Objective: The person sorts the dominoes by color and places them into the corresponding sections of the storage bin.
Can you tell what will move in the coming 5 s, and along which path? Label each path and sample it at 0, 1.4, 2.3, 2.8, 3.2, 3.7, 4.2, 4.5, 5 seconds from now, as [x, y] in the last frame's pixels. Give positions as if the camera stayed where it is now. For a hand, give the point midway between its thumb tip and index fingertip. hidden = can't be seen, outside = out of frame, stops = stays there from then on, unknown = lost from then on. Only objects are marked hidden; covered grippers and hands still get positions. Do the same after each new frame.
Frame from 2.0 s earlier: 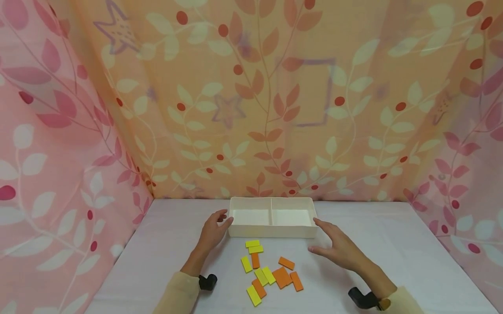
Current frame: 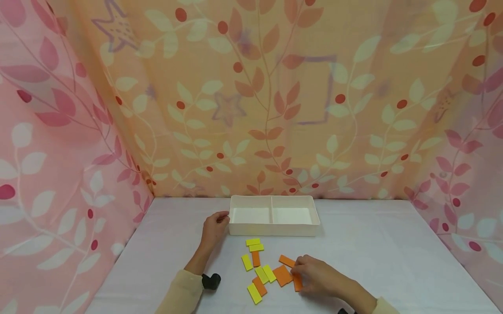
orange domino: [297, 282] [299, 258] [289, 220] [277, 209] [262, 207] [249, 207] [242, 211] stops
right hand: [294, 288] [296, 262] [287, 224] [274, 214] [259, 212] [246, 212] [239, 216] stops

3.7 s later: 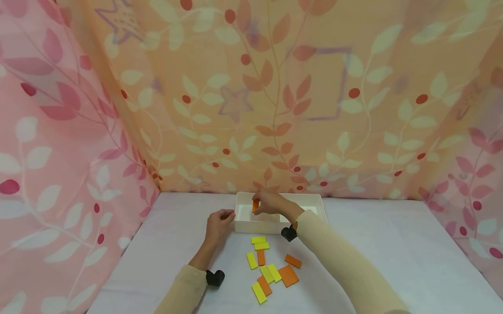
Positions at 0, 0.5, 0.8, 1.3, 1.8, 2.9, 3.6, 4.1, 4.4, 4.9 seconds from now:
orange domino: [255, 205] [247, 209] [246, 210] [245, 211] stops
right hand: [252, 210] [245, 214] [246, 216] [244, 218] [243, 216] [259, 220] [281, 251] [287, 267] [290, 268] [291, 266]

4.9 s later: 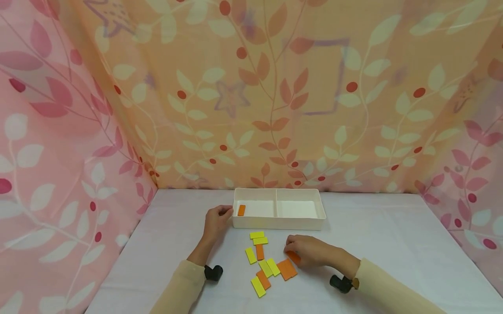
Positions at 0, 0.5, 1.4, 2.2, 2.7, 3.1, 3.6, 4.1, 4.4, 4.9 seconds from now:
orange domino: [293, 256] [293, 257] [293, 244] [292, 222] [290, 217] [288, 215] [285, 210] [280, 204] [275, 200] [267, 195]
right hand: [290, 260] [289, 261] [289, 248] [289, 226] [287, 222] [285, 219] [282, 214] [276, 208] [271, 204] [264, 200]

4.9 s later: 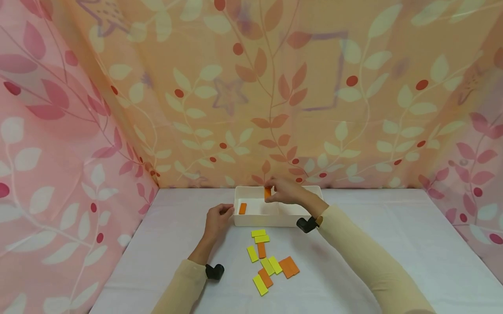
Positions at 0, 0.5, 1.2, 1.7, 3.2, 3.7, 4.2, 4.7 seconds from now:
orange domino: [267, 194] [262, 192] [258, 191] [256, 194] [252, 204] [249, 207] stops
right hand: [265, 198] [258, 198] [254, 196] [251, 199] [248, 211] [247, 212] [248, 205] [260, 210]

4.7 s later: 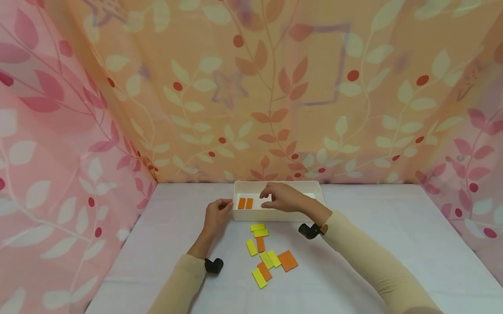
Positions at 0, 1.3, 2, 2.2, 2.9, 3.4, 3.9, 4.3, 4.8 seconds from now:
orange domino: [291, 260] [291, 260] [291, 260] [291, 260] [290, 260] [290, 260] [291, 258] [292, 248] [294, 236]
right hand: [260, 205] [282, 254] [287, 265] [287, 264] [288, 264] [287, 264] [289, 262] [290, 252] [293, 239]

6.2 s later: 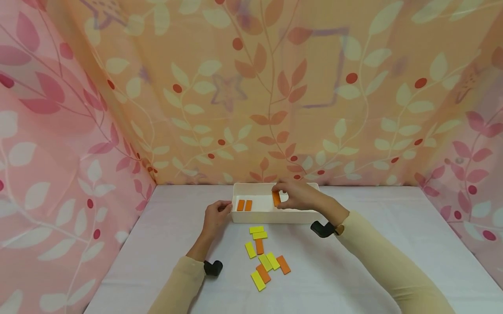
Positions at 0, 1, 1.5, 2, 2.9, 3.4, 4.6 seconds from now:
orange domino: [277, 199] [262, 195] [257, 199] [254, 204] stops
right hand: [274, 203] [259, 201] [255, 206] [252, 208] [246, 201] [253, 207] [277, 264]

